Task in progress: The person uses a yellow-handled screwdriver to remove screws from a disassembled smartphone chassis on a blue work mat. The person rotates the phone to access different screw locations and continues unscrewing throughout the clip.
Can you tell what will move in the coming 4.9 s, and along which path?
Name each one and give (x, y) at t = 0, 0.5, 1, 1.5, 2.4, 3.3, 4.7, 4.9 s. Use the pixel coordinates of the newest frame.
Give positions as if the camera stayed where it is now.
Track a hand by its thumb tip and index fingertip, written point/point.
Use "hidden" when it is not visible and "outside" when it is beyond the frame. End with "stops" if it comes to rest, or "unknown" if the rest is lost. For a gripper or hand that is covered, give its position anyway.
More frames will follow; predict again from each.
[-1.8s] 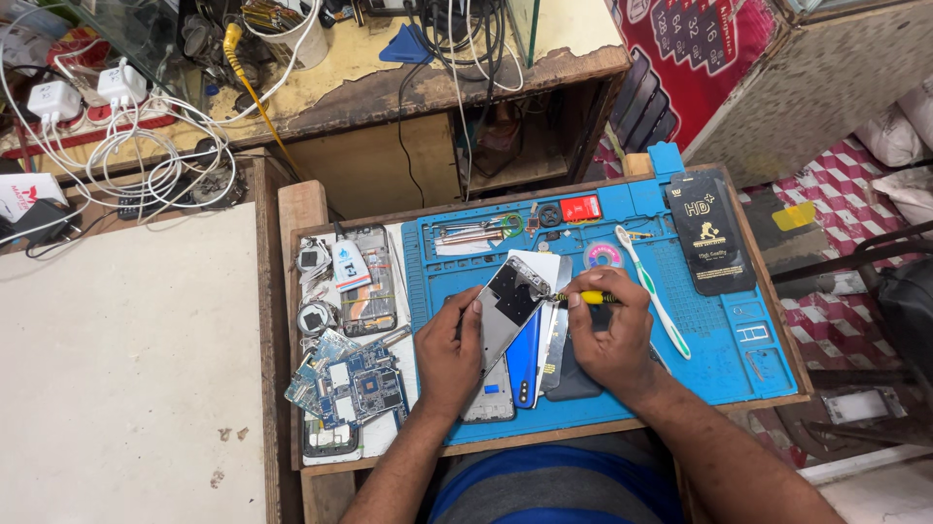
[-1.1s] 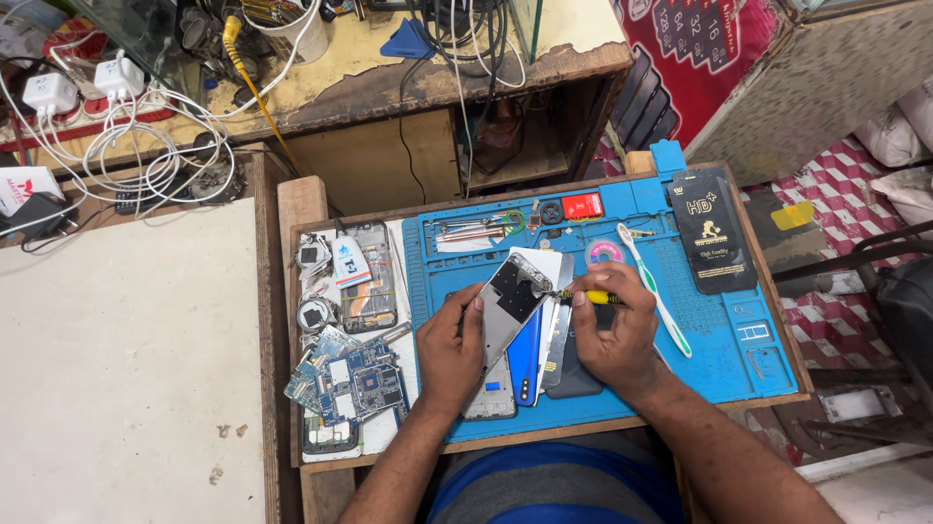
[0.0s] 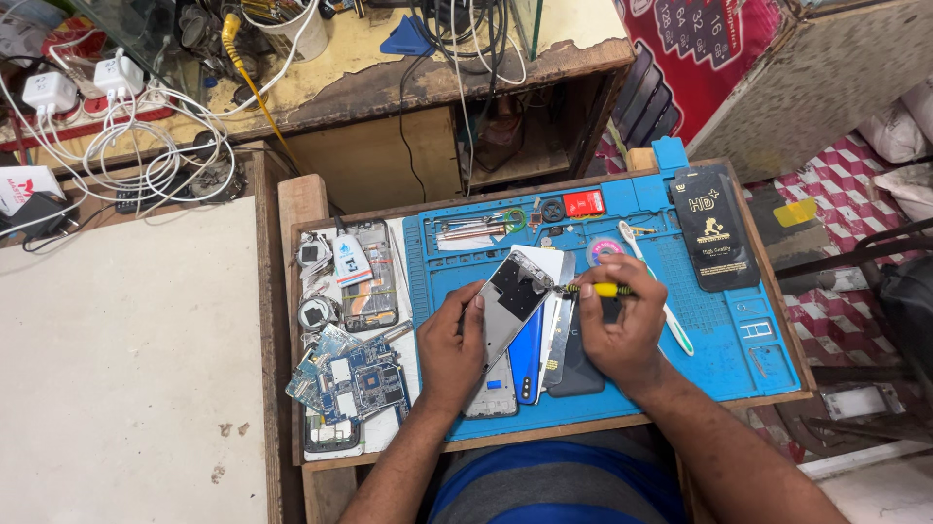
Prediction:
right hand: (584, 287)/(610, 270) (586, 280)/(613, 261) (579, 279)/(606, 250) (584, 284)/(614, 260) stops

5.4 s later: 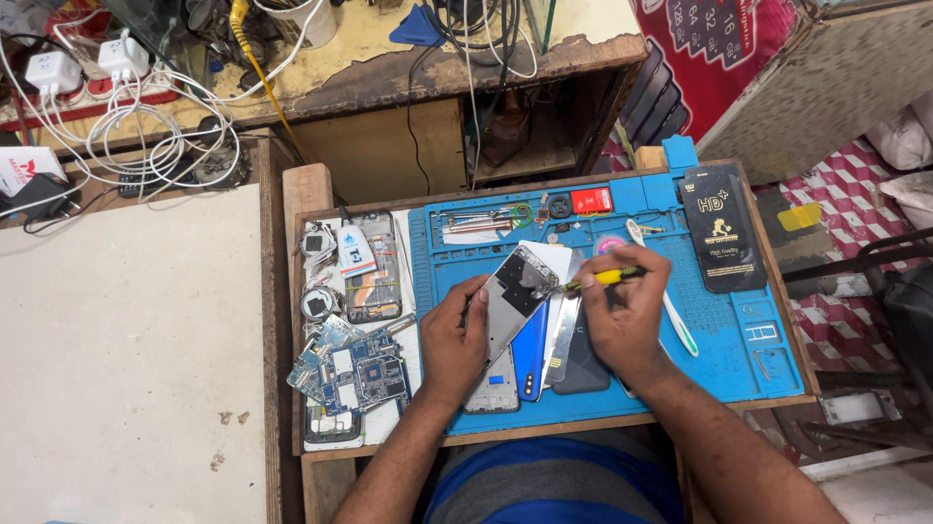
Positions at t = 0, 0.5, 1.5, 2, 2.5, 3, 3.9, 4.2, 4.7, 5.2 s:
yellow-handled screwdriver: (605, 278) (615, 278) (613, 275) (598, 276) (614, 275) (594, 283) (588, 285) (603, 280) (588, 290) (605, 282)
right hand: (588, 279)/(619, 251) (594, 277)/(626, 250) (593, 274)/(627, 246) (581, 280)/(611, 249) (592, 275)/(628, 244) (578, 285)/(608, 256) (575, 290)/(602, 260) (583, 283)/(613, 255) (575, 290)/(602, 260) (585, 284)/(614, 254)

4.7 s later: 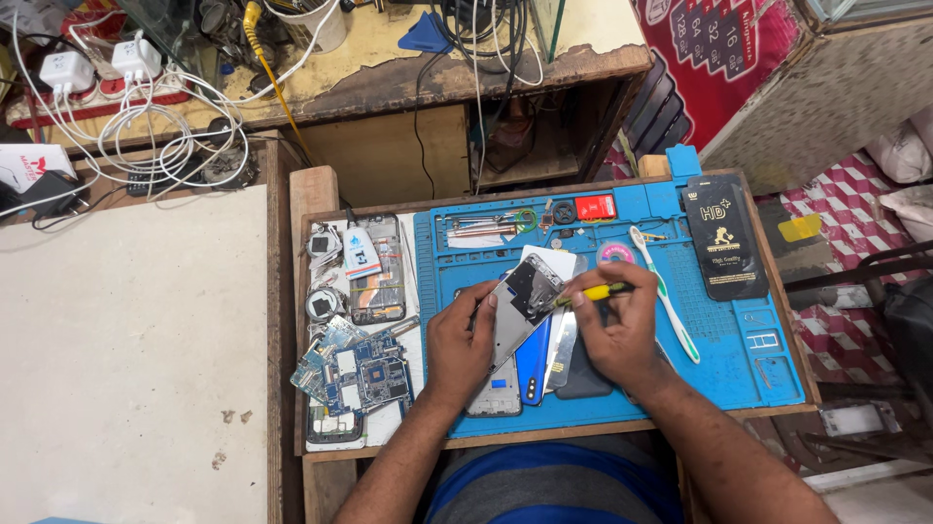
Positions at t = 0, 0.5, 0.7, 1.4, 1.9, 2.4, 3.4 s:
yellow-handled screwdriver: (593, 294) (610, 287) (616, 284) (621, 285) (609, 292) (625, 290) (620, 292)
right hand: (580, 295)/(608, 265) (590, 288)/(620, 259) (595, 284)/(629, 255) (600, 285)/(632, 259) (593, 289)/(621, 264) stops

